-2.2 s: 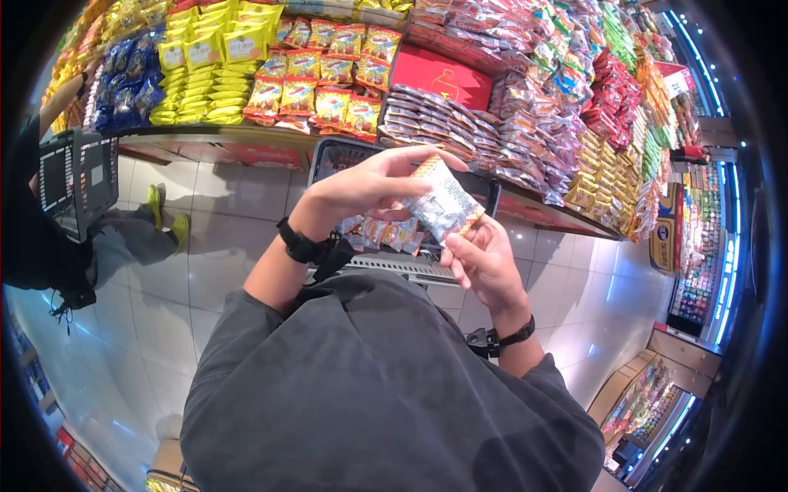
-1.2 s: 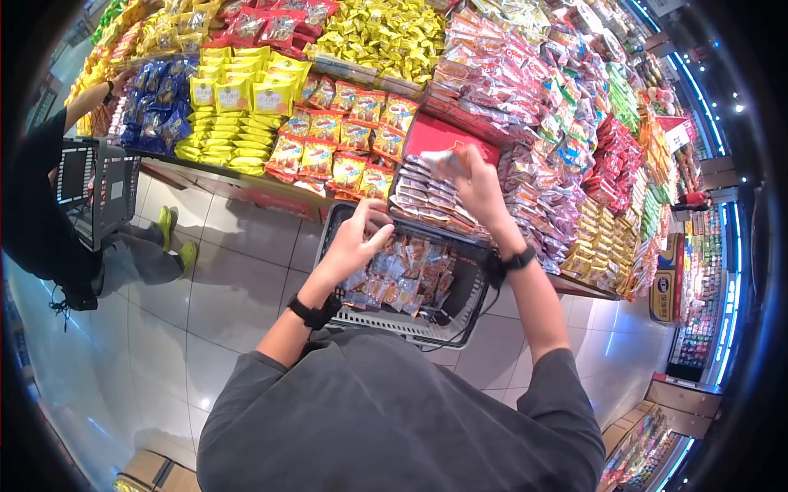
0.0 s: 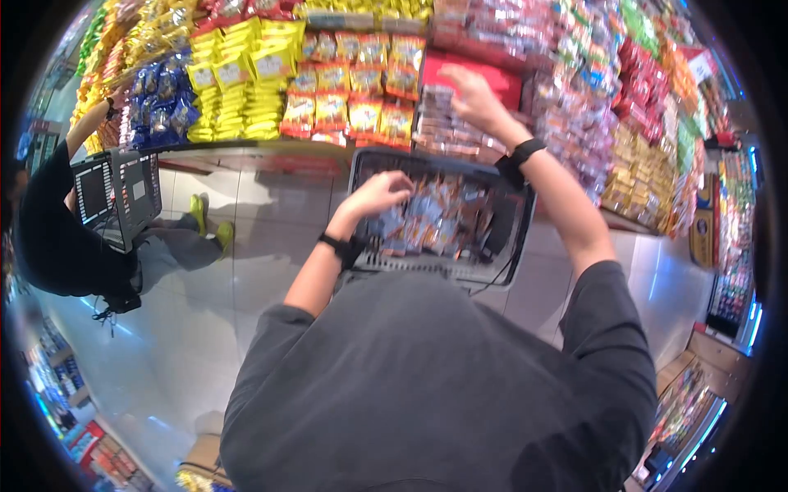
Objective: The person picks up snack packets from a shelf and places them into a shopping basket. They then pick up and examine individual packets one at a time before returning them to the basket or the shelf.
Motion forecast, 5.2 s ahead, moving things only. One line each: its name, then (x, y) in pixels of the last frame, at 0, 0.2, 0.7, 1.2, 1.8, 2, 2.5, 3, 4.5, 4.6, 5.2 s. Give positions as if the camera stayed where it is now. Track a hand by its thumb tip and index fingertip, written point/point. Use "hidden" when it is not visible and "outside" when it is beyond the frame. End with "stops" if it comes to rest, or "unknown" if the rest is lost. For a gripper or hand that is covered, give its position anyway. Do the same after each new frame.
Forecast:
orange and white snack packet: hidden hidden hidden (436, 217) (499, 203) (488, 196) (474, 202) (463, 87) hidden hidden hidden
orange and white snack packet: hidden hidden hidden hidden hidden hidden hidden hidden (431, 191) (442, 180) (458, 182)
left hand: (409, 199)/(409, 191) (398, 226)/(400, 200) (383, 232)/(388, 209) (425, 220)/(428, 206) (476, 180)/(489, 190) (493, 213)/(492, 212) (473, 228)/(468, 227) (463, 204)/(443, 216) (423, 144)/(428, 167) (426, 141)/(435, 161) (434, 192)/(447, 185)
right hand: (454, 95)/(443, 72) (459, 183)/(446, 170) (459, 266)/(454, 258) (451, 233)/(454, 218) (500, 240)/(507, 228) (488, 243)/(492, 229) (479, 215)/(496, 205) (480, 92)/(474, 86) (436, 203)/(435, 190) (451, 192)/(449, 187) (476, 192)/(475, 165)

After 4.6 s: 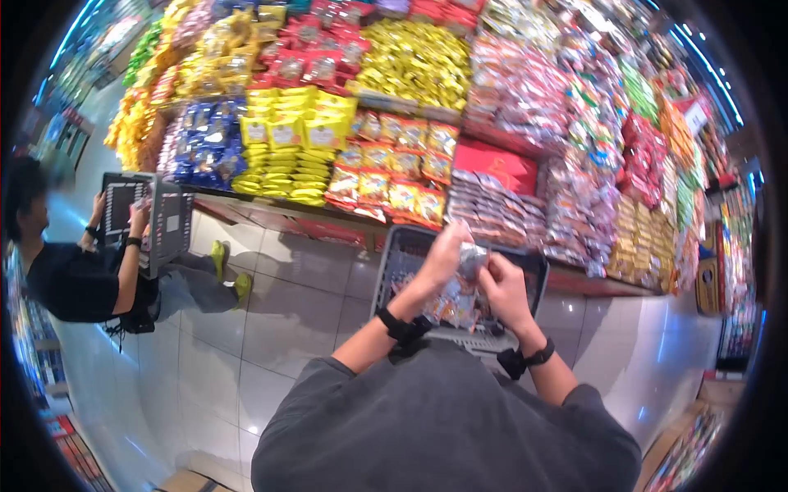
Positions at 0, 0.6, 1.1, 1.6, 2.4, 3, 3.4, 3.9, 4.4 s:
orange and white snack packet: (472, 260) (490, 262) (499, 270) (490, 286) (522, 170) (505, 186) (501, 186) stops
left hand: (461, 225)/(466, 242) (471, 270)/(483, 265) (493, 298)/(487, 245) (495, 286)/(493, 276) (496, 176)/(487, 163) (501, 180)/(489, 178) (490, 183)/(485, 181) (483, 184)/(478, 182) (487, 175)/(481, 174)
right hand: (479, 270)/(477, 265) (504, 270)/(503, 248) (507, 270)/(501, 255) (504, 268)/(495, 282) (532, 175)/(531, 172) (518, 189)/(516, 190) (520, 193)/(513, 189) (521, 198)/(509, 189) (520, 196)/(507, 183)

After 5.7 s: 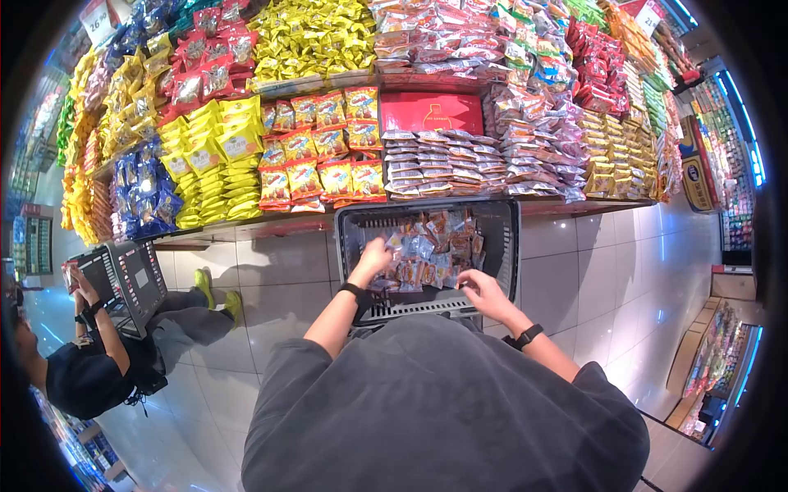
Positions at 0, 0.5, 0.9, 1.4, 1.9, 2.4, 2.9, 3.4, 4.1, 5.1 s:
orange and white snack packet: (394, 244) (435, 248) (444, 256) (450, 234) (457, 237) (470, 145) (479, 124) (479, 131) hidden hidden
left hand: (392, 253)/(387, 247) (441, 268)/(429, 223) (443, 271)/(434, 226) (456, 253)/(443, 203) (453, 258)/(446, 223) (404, 235)/(397, 216) (406, 242)/(408, 236) (399, 252)/(399, 248) (413, 258)/(399, 236) (429, 241)/(430, 228)
right hand: (465, 288)/(460, 278) (446, 256)/(443, 248) (451, 265)/(449, 256) (467, 235)/(467, 231) (461, 248)/(466, 226) (495, 144)/(491, 139) (488, 127)/(483, 122) (498, 135)/(489, 129) (478, 281)/(472, 275) (471, 260)/(470, 252)

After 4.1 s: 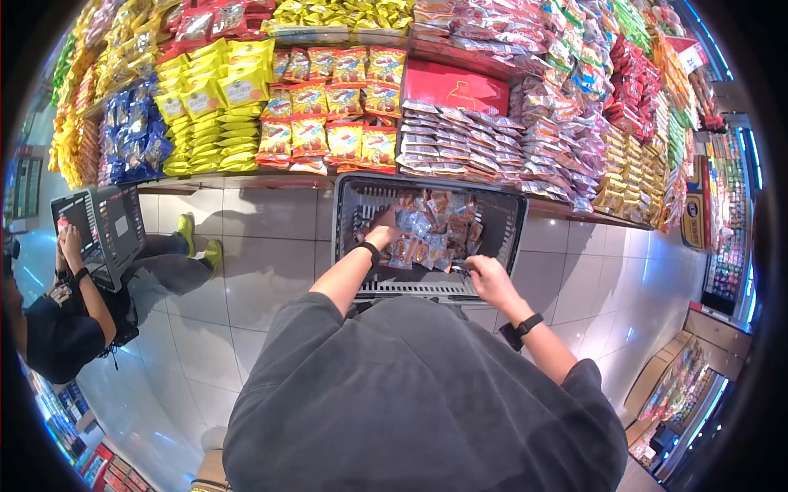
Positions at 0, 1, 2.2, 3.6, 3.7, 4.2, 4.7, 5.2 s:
orange and white snack packet: hidden hidden hidden hidden hidden hidden (397, 248) (442, 249)
left hand: (408, 234)/(397, 208) (433, 223)/(435, 209) (439, 233)/(446, 216) (387, 228)/(388, 221) (385, 232)/(387, 222) (397, 253)/(404, 236) (394, 253)/(402, 238) (446, 240)/(448, 230)
right hand: (474, 273)/(469, 265) (473, 252)/(474, 244) (459, 233)/(455, 218) (439, 79)/(437, 67) (462, 103)/(456, 90) (468, 268)/(468, 257) (453, 268)/(453, 256) (455, 247)/(452, 241)

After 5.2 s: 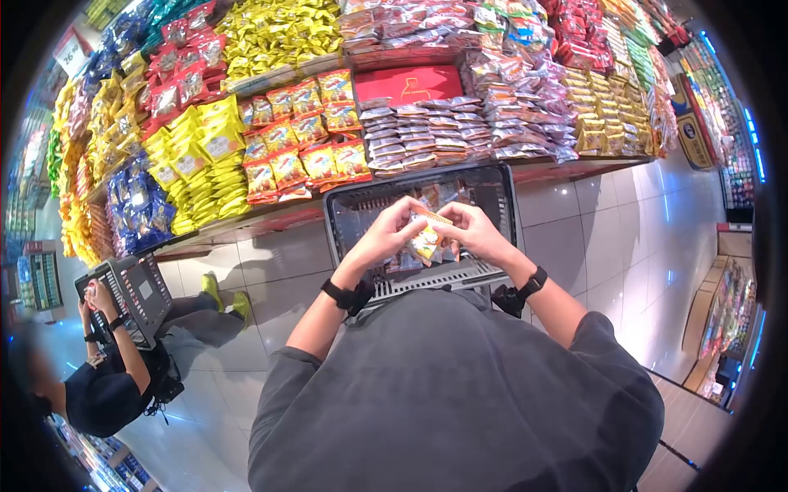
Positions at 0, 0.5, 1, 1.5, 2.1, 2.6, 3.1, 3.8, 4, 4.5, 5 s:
orange and white snack packet: (426, 231) (433, 216) (433, 226) (419, 203) (402, 95) (397, 102) hidden hidden hidden hidden hidden
orange and white snack packet: hidden hidden hidden hidden hidden hidden hidden hidden hidden (449, 253) (448, 232)
left hand: (427, 222)/(427, 213) (424, 228)/(427, 222) (425, 231)/(426, 233) (407, 215)/(411, 232) (411, 232)/(417, 226) (408, 238)/(412, 239) (385, 240)/(382, 234) (425, 257)/(418, 239) (422, 262)/(420, 256) (418, 248)/(418, 236) (434, 223)/(438, 215)
right hand: (436, 225)/(435, 221) (434, 230)/(432, 217) (435, 236)/(436, 227) (422, 205)/(424, 189) (415, 96)/(411, 93) (407, 103)/(401, 98) (436, 126)/(431, 124) (450, 258)/(448, 236) (443, 257)/(443, 241) (449, 244)/(450, 238) (467, 225)/(462, 199)

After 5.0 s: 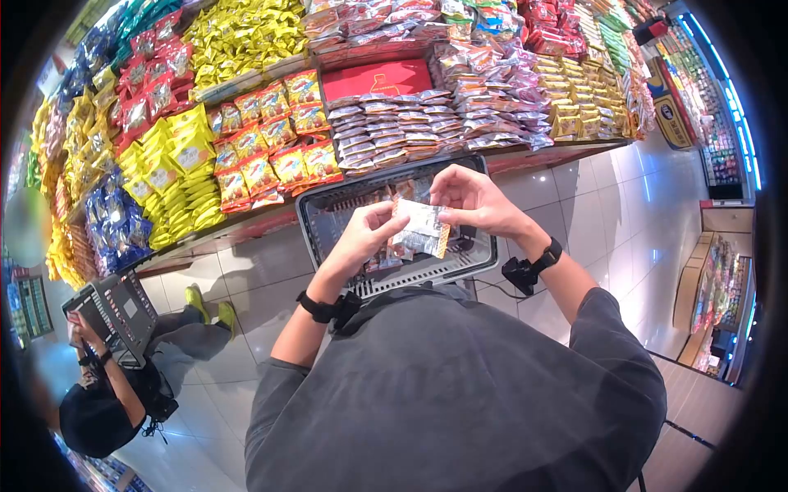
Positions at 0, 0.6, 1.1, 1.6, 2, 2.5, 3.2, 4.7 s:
orange and white snack packet: (422, 228) (416, 228) (389, 204) (380, 229) (395, 212) (402, 206) (408, 67) (390, 93)
left hand: (407, 219)/(411, 211) (401, 240)/(407, 192) (380, 188)/(377, 188) (356, 236)/(349, 229) (383, 268)/(392, 270) (398, 274)/(410, 264) (361, 89)/(352, 75) (376, 110)/(370, 93)
right hand: (441, 219)/(434, 193) (424, 216)/(401, 210) (407, 207)/(403, 204) (408, 224)/(402, 212) (418, 180)/(407, 177) (409, 171)/(411, 170) (417, 71)/(416, 63) (412, 99)/(407, 95)

